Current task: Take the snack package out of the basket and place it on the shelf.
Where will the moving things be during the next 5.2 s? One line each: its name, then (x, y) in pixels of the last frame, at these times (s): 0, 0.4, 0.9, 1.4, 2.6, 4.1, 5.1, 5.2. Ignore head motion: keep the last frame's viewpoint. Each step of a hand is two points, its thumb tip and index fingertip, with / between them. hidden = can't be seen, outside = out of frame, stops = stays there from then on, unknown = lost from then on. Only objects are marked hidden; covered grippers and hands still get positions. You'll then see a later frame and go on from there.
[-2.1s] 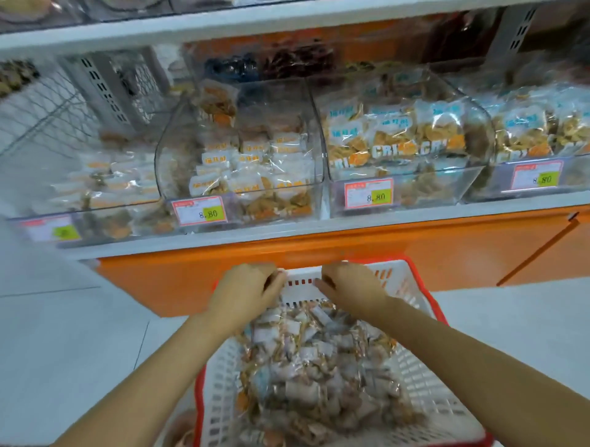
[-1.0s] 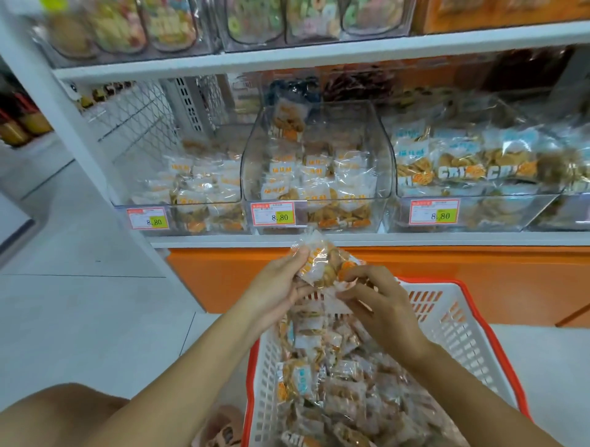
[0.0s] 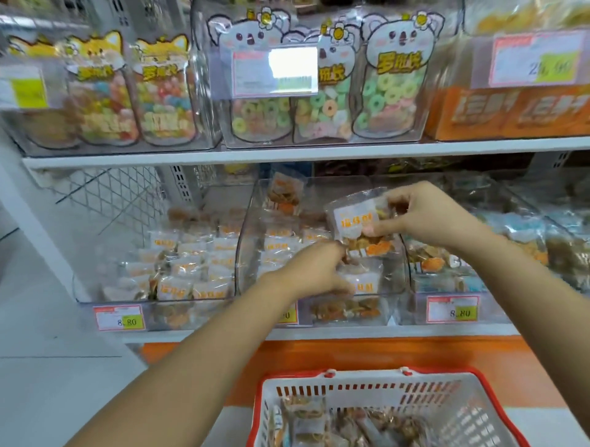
orange-label snack packet: (362, 224) (374, 254) (324, 201) (316, 204) (317, 199) stops
orange-label snack packet: hidden hidden hidden hidden hidden (421, 361) (526, 234) (492, 224)
left hand: (353, 286)/(347, 257) (359, 290)/(344, 272) (292, 227)/(286, 220) (285, 218)/(287, 202) (310, 381)/(298, 396) (428, 374)/(430, 375) (413, 240)/(420, 244) (391, 235)/(397, 243)
right hand: (360, 230)/(397, 227) (376, 259)/(381, 235) (319, 200)/(342, 183) (318, 203)/(335, 202) (333, 384)/(349, 402) outside/(470, 446) (533, 244)/(533, 240) (496, 233)/(501, 238)

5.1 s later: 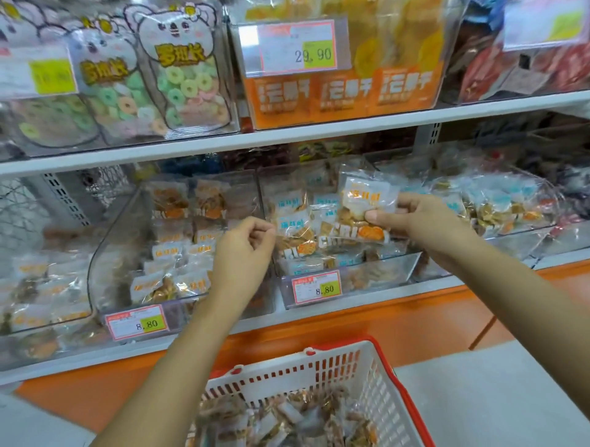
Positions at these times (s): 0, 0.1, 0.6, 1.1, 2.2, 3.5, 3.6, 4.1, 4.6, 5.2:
orange-label snack packet: (365, 208) (336, 203) (229, 196) (242, 197) (234, 202) stops
orange-label snack packet: hidden hidden hidden hidden (254, 435) (166, 224) (169, 213) (167, 215) (164, 219) (164, 219)
blue-label snack packet: hidden hidden hidden hidden hidden (219, 439) (219, 439) (219, 439) (219, 439) outside
left hand: (270, 228)/(275, 231) (251, 226)/(256, 233) (224, 210)/(227, 218) (232, 201)/(225, 210) outside (106, 262)/(91, 240) (104, 260)/(100, 244) (108, 277)/(110, 256) (131, 433)/outside outside
right hand: (364, 217)/(366, 213) (333, 212)/(339, 215) (226, 192)/(246, 192) (245, 211)/(253, 201) outside (173, 219)/(179, 227) (173, 209)/(186, 208) (163, 210)/(184, 205) (172, 407)/(184, 420) outside

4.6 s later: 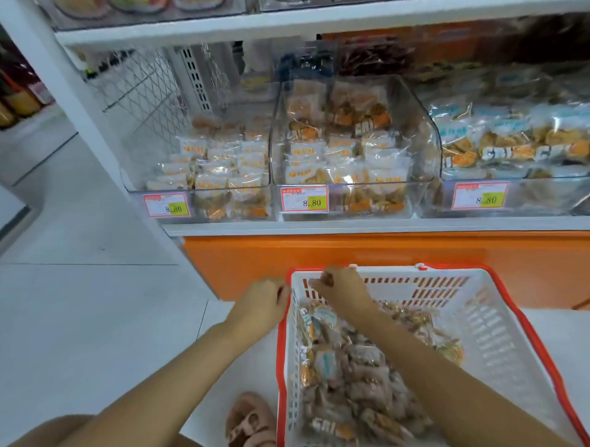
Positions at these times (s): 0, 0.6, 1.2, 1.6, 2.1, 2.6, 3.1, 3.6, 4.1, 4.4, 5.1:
blue-label snack packet: (327, 322) (325, 335) (327, 326) (413, 308) (503, 129) (463, 144) stops
blue-label snack packet: hidden hidden hidden hidden hidden hidden hidden (349, 329) (357, 248) (370, 235) (523, 139)
left hand: (286, 287)/(288, 301) (283, 311)/(284, 322) (288, 309)/(289, 314) (425, 300)/(419, 276) (487, 129)/(464, 128) (438, 172)/(440, 167) (303, 327)/(304, 334) (342, 316)/(334, 338) (350, 234)/(356, 236) (381, 216)/(371, 214) (510, 132)/(508, 135)
right hand: (312, 279)/(326, 289) (324, 324)/(326, 337) (314, 322)/(322, 325) (424, 294)/(413, 275) (523, 130)/(530, 132) (487, 127)/(511, 129) (377, 372)/(381, 368) (372, 330)/(372, 330) (414, 255)/(418, 246) (377, 246)/(370, 231) (566, 144)/(583, 146)

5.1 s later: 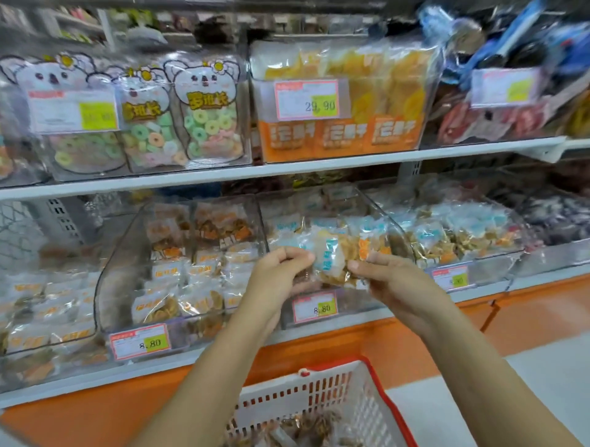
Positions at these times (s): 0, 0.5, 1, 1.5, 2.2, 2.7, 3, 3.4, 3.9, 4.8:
blue-label snack packet: (330, 257) (336, 243) (342, 258) (350, 276) stops
blue-label snack packet: hidden hidden hidden hidden (269, 390) (300, 347) (392, 238) (384, 248) (376, 242) (383, 244)
left hand: (312, 256)/(312, 258) (327, 220)/(325, 222) (335, 238)/(331, 231) outside (241, 398)/(262, 403) (280, 327)/(289, 314) (335, 268)/(332, 252) (347, 261)/(339, 259) (342, 255)/(340, 253) outside
right hand: (347, 266)/(353, 271) (370, 257)/(378, 253) (368, 280)/(389, 284) outside (299, 414)/(302, 420) (292, 362)/(297, 353) (385, 243)/(395, 246) (386, 253)/(397, 256) (397, 253)/(401, 247) outside

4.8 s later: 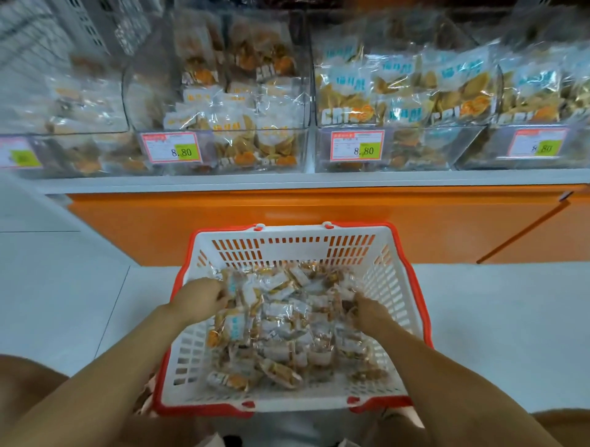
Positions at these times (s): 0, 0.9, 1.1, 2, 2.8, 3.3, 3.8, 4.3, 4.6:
orange-label snack packet: hidden (301, 208) (292, 198) (204, 53) (238, 56) stops
blue-label snack packet: hidden hidden hidden (219, 283) (219, 283) (219, 283) (225, 276) (266, 196) (327, 170)
left hand: (224, 296)/(216, 306) (288, 213)/(302, 223) unknown
right hand: (361, 312)/(356, 301) (327, 228)/(329, 189) (304, 197)/(294, 183) (196, 58)/(225, 83) (250, 58)/(263, 60) (192, 226)/(208, 234) (238, 265)/(241, 266) (305, 233)/(276, 224) (348, 131)/(342, 127)

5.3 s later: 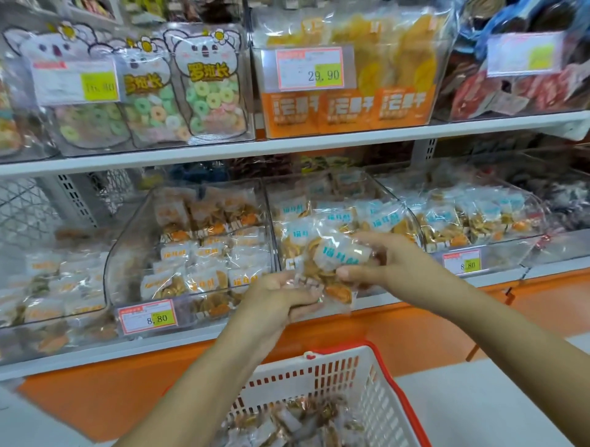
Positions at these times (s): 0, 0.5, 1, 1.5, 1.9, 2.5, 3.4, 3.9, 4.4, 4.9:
blue-label snack packet: (330, 263) (312, 238) (302, 256) (317, 252) (308, 259) stops
blue-label snack packet: hidden hidden hidden hidden hidden outside (381, 213) (356, 218) (343, 227) (344, 227)
left hand: (320, 293)/(321, 275) (290, 234)/(283, 227) (284, 195)/(282, 201) (327, 253)/(322, 221) (289, 292)/(273, 315) outside (330, 215)/(325, 220) (340, 254)/(337, 251) (337, 243)/(335, 244) (258, 387)/(243, 405)
right hand: (335, 275)/(329, 251) (321, 239)/(320, 219) (310, 259)/(311, 237) (357, 242)/(352, 239) (312, 277)/(341, 270) outside (377, 218)/(381, 211) (359, 221)/(356, 205) (348, 237)/(347, 220) (306, 366)/(323, 374)

